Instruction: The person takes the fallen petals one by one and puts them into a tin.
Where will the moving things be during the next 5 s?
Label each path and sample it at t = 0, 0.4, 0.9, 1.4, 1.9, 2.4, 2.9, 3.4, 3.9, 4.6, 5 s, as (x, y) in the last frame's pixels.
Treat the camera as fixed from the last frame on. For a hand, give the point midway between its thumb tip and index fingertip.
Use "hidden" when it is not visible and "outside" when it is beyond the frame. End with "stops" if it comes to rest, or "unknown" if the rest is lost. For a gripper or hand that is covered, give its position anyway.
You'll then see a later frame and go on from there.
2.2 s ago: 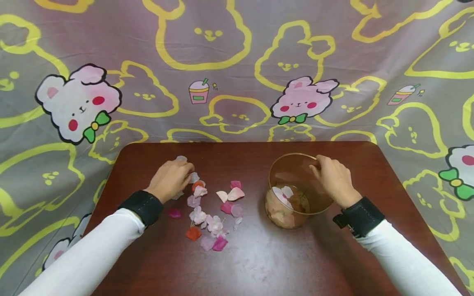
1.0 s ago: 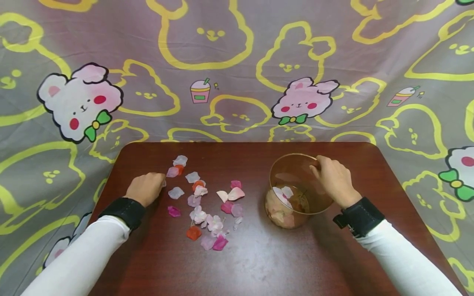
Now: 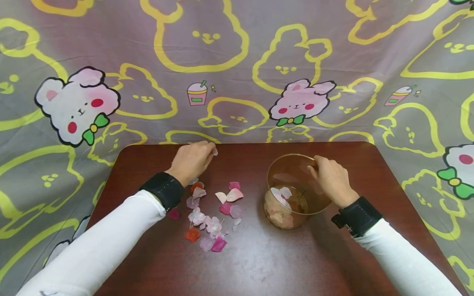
pale lilac petal: (215, 152) (256, 159) (292, 194) (284, 191) (276, 188) stops
pale white petal: (174, 195) (174, 195) (174, 195) (174, 195) (174, 195) (175, 195) (175, 196) (174, 194) (178, 176) (219, 154) (249, 162)
left hand: (206, 154) (244, 160) (274, 194) (276, 194) (244, 173) (192, 173) (171, 189) (167, 191) (171, 175) (211, 154) (240, 163)

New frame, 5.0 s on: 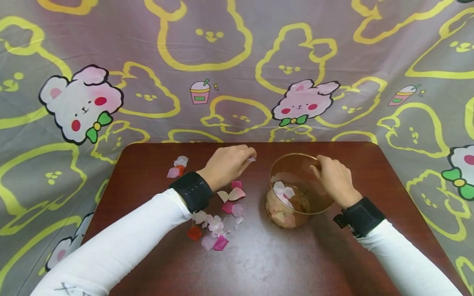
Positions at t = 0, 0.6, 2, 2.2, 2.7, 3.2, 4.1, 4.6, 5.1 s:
pale white petal: (252, 160) (293, 184) (289, 191) (289, 191) (289, 191) (289, 191) hidden hidden hidden
magenta petal: (175, 211) (175, 211) (175, 211) (175, 211) (175, 211) (175, 208) (208, 164) (260, 155) (291, 187)
left hand: (242, 160) (279, 182) (198, 162) (179, 166) (171, 192) (169, 204) (199, 163) (245, 156) (273, 184)

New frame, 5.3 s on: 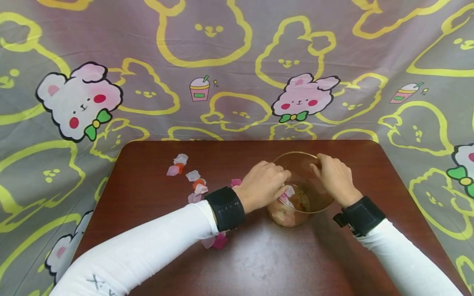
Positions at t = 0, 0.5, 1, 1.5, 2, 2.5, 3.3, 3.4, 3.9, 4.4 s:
light pink petal: (173, 170) (173, 170) (173, 170) (170, 171) (169, 171) (166, 173) (195, 157) (208, 154) (274, 164) (292, 197)
left hand: (274, 183) (258, 164) (204, 158) (175, 170) (161, 176) (159, 178) (188, 151) (201, 149) (265, 162) (283, 201)

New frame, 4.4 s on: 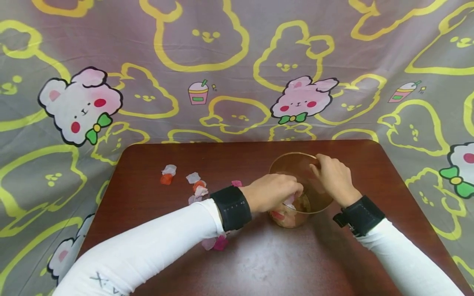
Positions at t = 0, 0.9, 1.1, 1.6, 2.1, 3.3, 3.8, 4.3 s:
orange-red petal: (167, 179) hidden hidden (167, 179) (167, 176) (251, 149) (275, 172) (295, 193)
pale white petal: (170, 169) (170, 169) (170, 169) (170, 169) (171, 169) (236, 166) stops
left hand: (281, 204) (212, 157) (184, 160) (165, 181) (157, 175) (237, 151) (280, 182) (278, 182)

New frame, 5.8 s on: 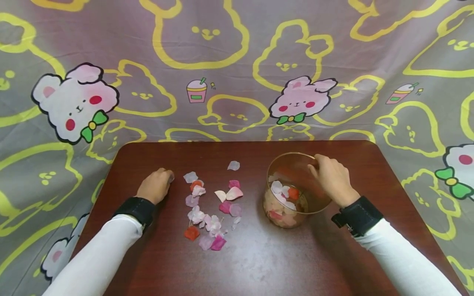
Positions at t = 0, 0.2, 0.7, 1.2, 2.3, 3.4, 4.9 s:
pale white petal: (171, 177) (170, 180) (190, 165) (252, 158) (276, 187) (276, 187) hidden
pale lavender petal: (190, 177) (190, 177) (190, 177) (190, 177) (190, 177) (192, 176) (274, 166)
left hand: (164, 179) (162, 181) (180, 163) (240, 159) (261, 164) (183, 177) (261, 168)

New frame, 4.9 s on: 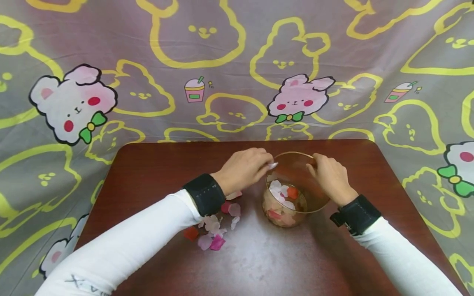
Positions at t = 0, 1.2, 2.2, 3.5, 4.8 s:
pale lavender petal: (273, 165) (283, 190) hidden hidden hidden
orange-red petal: hidden hidden (197, 184) (209, 171) (276, 209)
left hand: (259, 167) (228, 162) (185, 182) (202, 163) (271, 178)

